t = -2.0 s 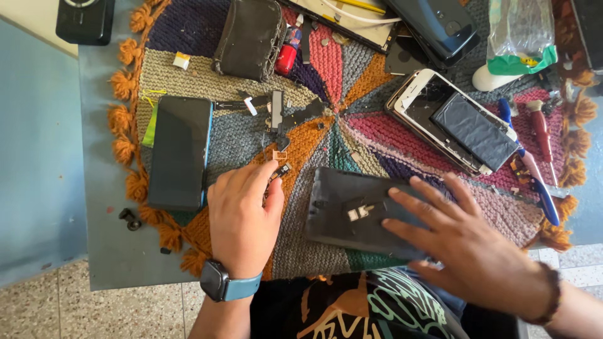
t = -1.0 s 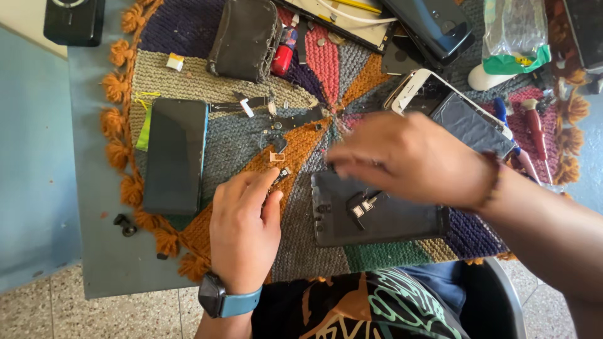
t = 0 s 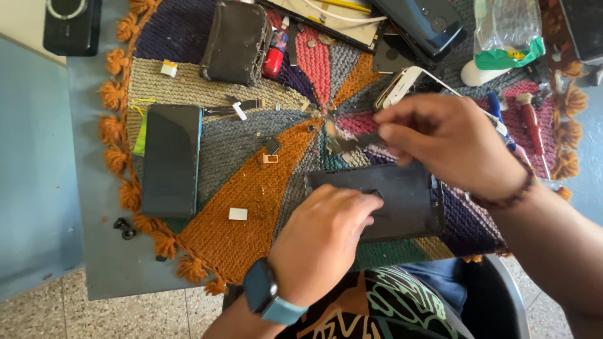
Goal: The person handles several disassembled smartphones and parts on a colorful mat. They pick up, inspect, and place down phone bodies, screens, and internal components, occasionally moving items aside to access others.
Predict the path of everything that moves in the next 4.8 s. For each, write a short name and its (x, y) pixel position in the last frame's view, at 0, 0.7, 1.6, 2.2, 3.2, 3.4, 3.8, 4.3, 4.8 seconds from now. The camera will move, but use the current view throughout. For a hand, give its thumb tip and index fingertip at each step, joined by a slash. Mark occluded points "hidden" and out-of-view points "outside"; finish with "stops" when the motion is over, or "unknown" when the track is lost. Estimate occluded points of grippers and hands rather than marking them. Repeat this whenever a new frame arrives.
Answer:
black tablet back cover: (375, 203) (375, 203) (375, 203) (375, 203) (375, 203) (375, 203) (375, 203) (342, 246) (292, 247)
tablet body with yellow-edged battery: (335, 16) (335, 16) (324, 12) (318, 10) outside outside (475, 30) (503, 213) (432, 209)
black flex cable: (358, 142) (384, 205) (384, 205) (384, 205) (384, 205) (384, 205) (384, 205) (355, 248) (306, 247)
narrow circuit board strip: hidden (351, 206) (351, 206) (351, 206) (351, 206) (351, 206) (351, 206) (323, 254) (274, 258)
left hand: (360, 217)/(371, 199) (323, 229)/(315, 207) (320, 228)/(312, 209) (324, 233)/(316, 209) (322, 231)/(313, 209) (321, 230)/(313, 209) (340, 258)/(325, 181) (310, 299)/(294, 221) (267, 298)/(230, 232)
right hand: (387, 132)/(382, 126) (390, 162)/(385, 143) unknown

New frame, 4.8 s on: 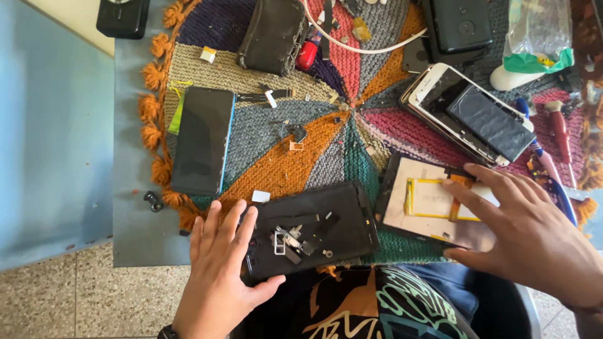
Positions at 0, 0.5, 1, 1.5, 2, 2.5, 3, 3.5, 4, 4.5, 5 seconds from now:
black tablet back cover: (307, 231) (304, 220) (303, 217) (307, 217) (307, 217) (307, 217) (307, 217) (307, 217) (307, 217) (305, 221) (318, 226)
tablet body with yellow-edged battery: (448, 205) (441, 206) (441, 206) (441, 206) (441, 206) (441, 206) (441, 202) (442, 203) (430, 198) stops
dark leather wallet: (273, 36) (273, 36) (273, 36) (273, 36) (273, 36) (273, 36) (273, 36) outside (200, 23) stops
black flex cable: (320, 231) (318, 219) (317, 218) (318, 218) (318, 218) (318, 218) (318, 218) (318, 218) (318, 218) (317, 220) (332, 225)
narrow circuit board strip: (289, 238) (286, 227) (285, 226) (286, 226) (286, 226) (286, 226) (286, 226) (286, 226) (286, 226) hidden hidden
small black phone component: (299, 134) (299, 134) (292, 131) (393, 182) (401, 194) (401, 194) (401, 194) (400, 197) (381, 195) stops
rose gold SIM tray: (296, 146) (296, 146) (296, 146) (296, 146) (298, 149) (298, 145) (290, 143) (281, 141) stops
left hand: (279, 277)/(251, 208) (285, 268)/(259, 201) (287, 264)/(261, 199) (278, 191)/(276, 163) (293, 150)/(292, 144) (299, 146)/(293, 141) (283, 99)/(270, 65) (181, 4)/(178, 2) (249, 123)/(233, 91) (308, 266)/(305, 181) (311, 275)/(315, 186)
right hand: (453, 254)/(448, 182) (343, 142)/(336, 117) (308, 142)/(296, 131) (412, 192)/(390, 174) (456, 212)/(441, 184) (438, 255)/(440, 175) (435, 251)/(429, 180) (433, 251)/(429, 182) (422, 245)/(416, 180) (410, 210)/(405, 187) (425, 230)/(430, 197)

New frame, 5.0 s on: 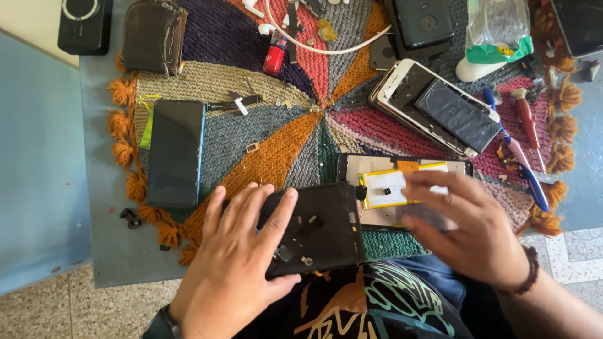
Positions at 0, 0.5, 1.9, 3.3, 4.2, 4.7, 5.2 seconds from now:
black tablet back cover: (294, 232) (404, 202) (345, 212) (337, 212) stops
tablet body with yellow-edged battery: (405, 192) (406, 160) hidden hidden (306, 178) stops
clear plastic bag with green end: (498, 30) (498, 30) (498, 30) (341, 234) (353, 250) (347, 256) (355, 263)
flat black phone battery: (457, 115) (457, 115) (457, 115) (453, 113) (420, 167) (413, 180) (401, 199)
black flex cable: (309, 229) (415, 206) (365, 215) hidden hidden hidden hidden
left hand: (295, 280)/(289, 191) (392, 258)/(416, 160) (360, 268)/(365, 170) (336, 203)/(340, 182) (358, 219)/(370, 176) (356, 191)/(378, 191) (352, 190)/(378, 193)
right hand: (403, 224)/(405, 192) (473, 204)/(479, 177) (453, 92)/(495, 51) (445, 135)/(466, 86) (440, 168)/(454, 154) (427, 187)/(441, 150) (422, 182)/(425, 168)

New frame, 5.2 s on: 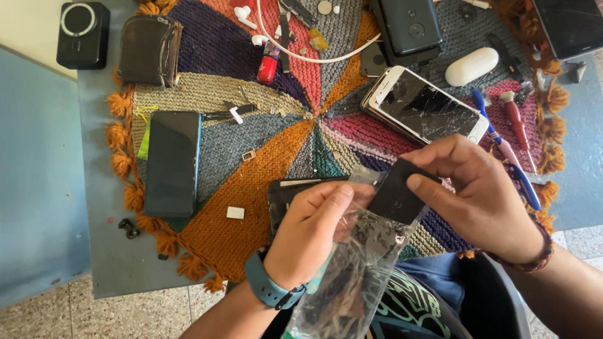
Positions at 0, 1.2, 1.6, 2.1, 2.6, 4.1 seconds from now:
clear plastic bag with green end: (352, 266) (344, 276) (336, 272) (340, 282) (340, 282) (326, 286)
flat black phone battery: (394, 200) (347, 279) (345, 274) (344, 286) (343, 289) (317, 299)
cracked white phone screen: (427, 111) (423, 109) (436, 190) (425, 201) (428, 200) (417, 231)
opened metal phone housing: (408, 132) (406, 130) (424, 190) (414, 202) (418, 202) (409, 228)
left hand: (346, 192)/(372, 195) (370, 248)/(377, 207) (347, 234)/(356, 194) (353, 234)/(382, 224) (352, 211)/(380, 196) (374, 209)/(391, 222)
right hand: (413, 183)/(417, 169) (418, 153)/(451, 74) (461, 222)/(447, 140) (452, 225)/(424, 162) (457, 220)/(415, 175) (445, 240)/(391, 205)

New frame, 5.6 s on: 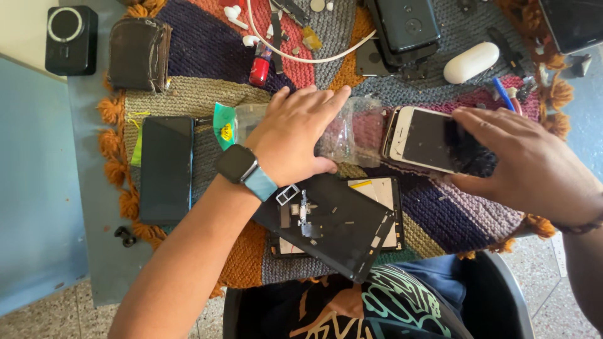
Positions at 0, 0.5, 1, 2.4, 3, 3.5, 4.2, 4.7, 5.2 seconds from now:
clear plastic bag with green end: (306, 132) (306, 134) (304, 133) (284, 104) (241, 146) (169, 132) (223, 134) (251, 134) (251, 139)
flat black phone battery: hidden (306, 140) (302, 140) (293, 127) (322, 182) (330, 164) (335, 121) stops
cracked white phone screen: (449, 143) (464, 131) (485, 121) (453, 134) (453, 134) (453, 134) (442, 136) (444, 140) (402, 171)
opened metal phone housing: (435, 151) (439, 156) (439, 156) (439, 156) (439, 156) (439, 156) (431, 160) (431, 165) (390, 196)
white backlight sheet: hidden hidden (488, 127) (453, 134) (453, 134) (453, 134) (442, 136) (444, 140) (402, 171)
left hand: (333, 166)/(346, 85) (321, 174)/(325, 86) (318, 170)/(316, 91) (198, 105)/(199, 66) (248, 176)/(270, 112) (153, 147)/(194, 99) (172, 135)/(215, 99) (194, 127)/(238, 98) (209, 140)/(248, 103)
right hand: (451, 180)/(463, 107) (466, 173)/(472, 116) (488, 137)/(463, 115) (375, 140)/(357, 142) (352, 166)/(332, 165) (329, 189)/(338, 134) (428, 180)/(439, 103) (437, 180)/(439, 108) (391, 211)/(391, 138)

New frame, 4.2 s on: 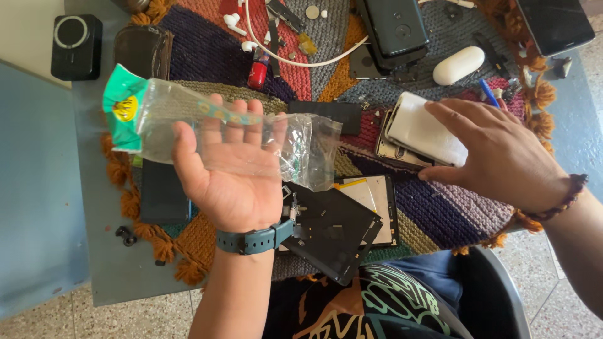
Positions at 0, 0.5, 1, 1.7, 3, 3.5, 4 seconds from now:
clear plastic bag with green end: (224, 132) (250, 132) (251, 137) (241, 108) (259, 107) (282, 87) (257, 103)
cracked white phone screen: (435, 133) (437, 137) (396, 166) (386, 182) (382, 186) (385, 180) (374, 172)
opened metal phone housing: (422, 153) (423, 158) (382, 183) (377, 190) (370, 191) (377, 181) (370, 179)
white backlight sheet: (435, 133) (437, 137) (396, 166) (387, 182) (380, 188) (385, 181) (374, 174)
left hand: (175, 132)/(216, 99) (197, 125)/(237, 99) (210, 138)/(247, 103) (278, 148)/(309, 110) (288, 149)/(314, 114) (331, 161)/(341, 126) (358, 173)/(332, 123)
right hand: (423, 177)/(431, 102) (431, 177)/(432, 107) (387, 206)/(385, 134) (380, 227)/(367, 162) (380, 218)/(352, 175) (397, 214)/(363, 168) (364, 212)/(357, 151)

